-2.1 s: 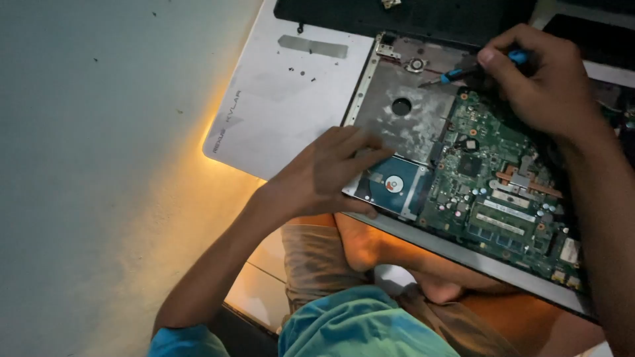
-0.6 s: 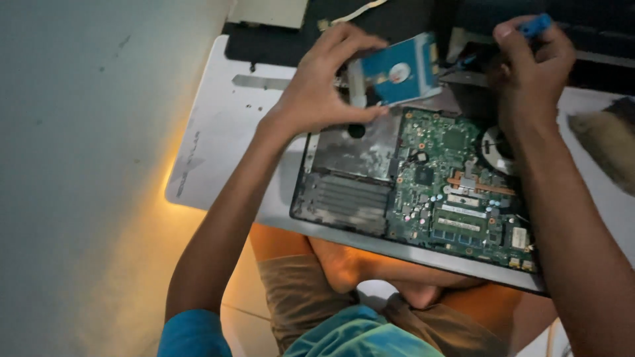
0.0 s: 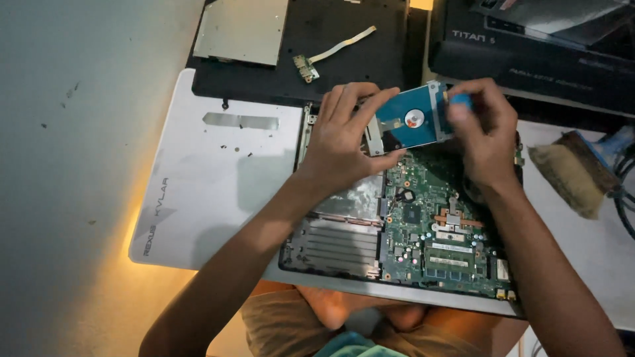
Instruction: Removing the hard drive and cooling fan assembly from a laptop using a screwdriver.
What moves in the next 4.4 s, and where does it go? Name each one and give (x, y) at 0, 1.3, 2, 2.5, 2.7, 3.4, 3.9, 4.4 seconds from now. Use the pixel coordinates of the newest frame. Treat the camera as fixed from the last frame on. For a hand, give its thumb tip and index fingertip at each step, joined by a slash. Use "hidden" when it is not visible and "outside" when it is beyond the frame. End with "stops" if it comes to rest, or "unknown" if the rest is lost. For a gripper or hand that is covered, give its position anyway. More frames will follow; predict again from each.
blue-labelled hard drive in metal caddy: (409, 119) (399, 132) (394, 124) (390, 126) (390, 128) (341, 91) (204, 187) (204, 178)
blue and black screwdriver: (458, 105) (467, 131) (465, 125) (454, 139) (456, 147) (455, 113) (456, 122) (450, 122)
left hand: (399, 147)/(394, 89) (387, 115)/(383, 133) (378, 107)/(376, 126) (376, 107)/(375, 126) (381, 109)/(376, 128) (308, 97)/(311, 76) (179, 192)/(177, 197) (233, 199)/(187, 175)
right hand: (452, 112)/(451, 97) (426, 141)/(433, 153) (439, 150)/(420, 143) (425, 160)/(408, 147) (422, 165)/(412, 153) (427, 113)/(411, 126) (419, 130)/(407, 128) (410, 131)/(401, 128)

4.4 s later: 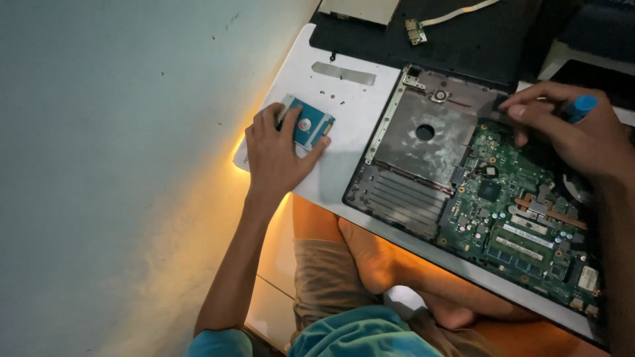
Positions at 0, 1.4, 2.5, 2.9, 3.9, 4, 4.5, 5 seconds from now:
blue and black screwdriver: (569, 110) (541, 116) (543, 118) (631, 121) (573, 106) (572, 107) (573, 112) (567, 111)
left hand: (327, 137)/(298, 109) (351, 212)/(360, 205) (394, 217)/(391, 211) (497, 113)/(480, 111) (509, 126)/(492, 125) (514, 109)/(495, 118) (513, 108)/(499, 117) (507, 127)/(492, 127)
right hand: (517, 114)/(507, 110) (502, 130)/(496, 123) (511, 123)/(503, 120) (613, 100)/(569, 113) (586, 79)/(585, 86) (580, 81)/(579, 94) (580, 87)/(570, 98) (554, 92)/(561, 99)

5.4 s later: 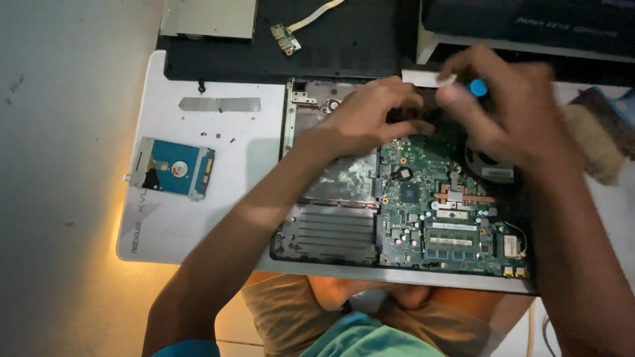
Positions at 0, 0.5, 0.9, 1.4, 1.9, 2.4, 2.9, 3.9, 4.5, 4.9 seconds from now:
blue and black screwdriver: (464, 95) (450, 106) (436, 105) (447, 104) (439, 90) (442, 92) (444, 100) (430, 110) (439, 99) (448, 103)
left hand: (429, 134)/(420, 118) (396, 116)/(403, 109) (394, 114)/(402, 112) (396, 121)/(397, 111) (412, 116)/(416, 113) (408, 125)/(415, 117) (412, 129)/(422, 115) (414, 147)/(414, 142) (421, 137)/(416, 136) (404, 134)/(417, 115)
right hand: (445, 90)/(449, 78) (443, 114)/(447, 103) (420, 112)/(439, 110) (444, 120)/(443, 110) (451, 92)/(464, 74) (454, 110)/(466, 91) (450, 115)/(469, 102) (428, 126)/(448, 114) (439, 104)/(454, 93) (453, 118)/(459, 114)

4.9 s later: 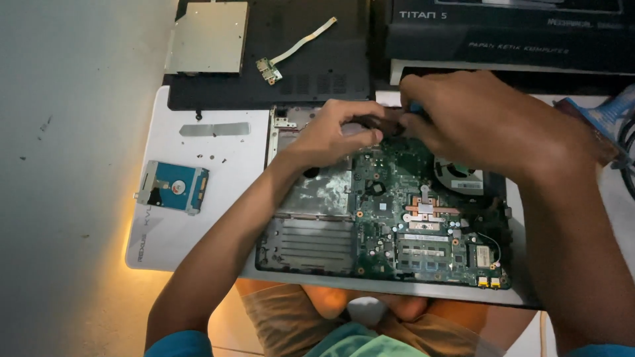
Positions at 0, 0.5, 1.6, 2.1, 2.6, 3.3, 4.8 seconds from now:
blue and black screwdriver: (414, 110) hidden hidden hidden hidden (398, 112) hidden
left hand: (376, 141)/(390, 124) (373, 142)/(388, 127) (374, 143)/(388, 132) (387, 149)/(385, 131) (378, 143)/(386, 133) (375, 143)/(386, 131) (371, 141)/(379, 135)
right hand: (419, 124)/(426, 120) (392, 123)/(406, 116) (385, 107)/(408, 93) (374, 110)/(407, 107) (368, 107)/(395, 90) (400, 126)/(387, 95) (386, 87)/(417, 86)

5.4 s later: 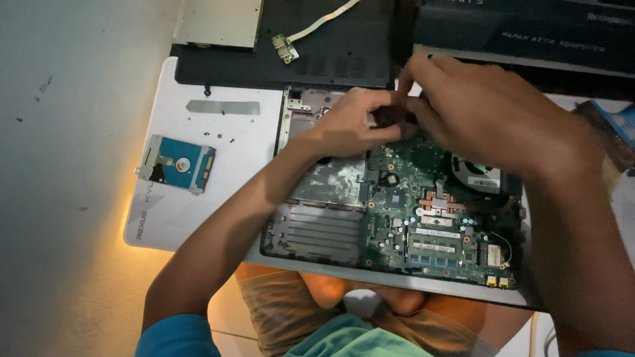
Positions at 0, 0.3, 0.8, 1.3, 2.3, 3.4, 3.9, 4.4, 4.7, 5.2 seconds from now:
blue and black screwdriver: hidden (422, 94) (428, 101) (428, 100) (428, 99) (427, 99) (426, 98) (435, 49) (442, 80) (461, 44)
tiny dark screw: hidden hidden hidden hidden hidden hidden hidden (377, 67) (336, 88) (282, 116)
left hand: (405, 135)/(411, 122) (395, 129)/(404, 122) (393, 132)/(410, 119) (386, 130)/(411, 117) (393, 128)/(400, 121) (392, 145)/(398, 122) (399, 146)/(403, 117) (371, 78)/(374, 70) (282, 125)/(279, 119) (218, 145)/(218, 137)
right hand: (424, 110)/(418, 88) (418, 109)/(419, 83) (424, 111)/(429, 87) (415, 100)/(427, 94) (434, 113)/(426, 85) (429, 102)/(427, 84) (431, 105)/(422, 83) (448, 32)/(454, 28) (449, 60)/(450, 70) (486, 32)/(467, 32)

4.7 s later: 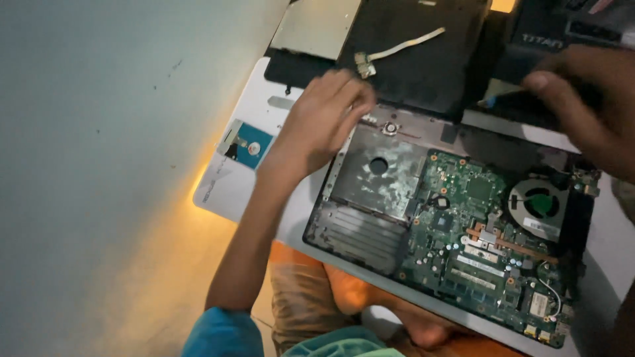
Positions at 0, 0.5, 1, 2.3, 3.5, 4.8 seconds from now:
blue and black screwdriver: (526, 100) (544, 81) (560, 110) (557, 127) (551, 128) (607, 120)
tiny dark screw: (419, 89) (362, 106) (315, 120) stops
left hand: (365, 108)/(364, 103) (298, 119)/(298, 113) (462, 127)/(463, 119) (470, 138)/(463, 134) (476, 130)/(457, 142) (479, 150)/(472, 146)
right hand: (538, 82)/(536, 92) (575, 73)/(554, 71) (602, 109)/(588, 105) (590, 130)/(574, 124) (585, 131)/(570, 124) outside

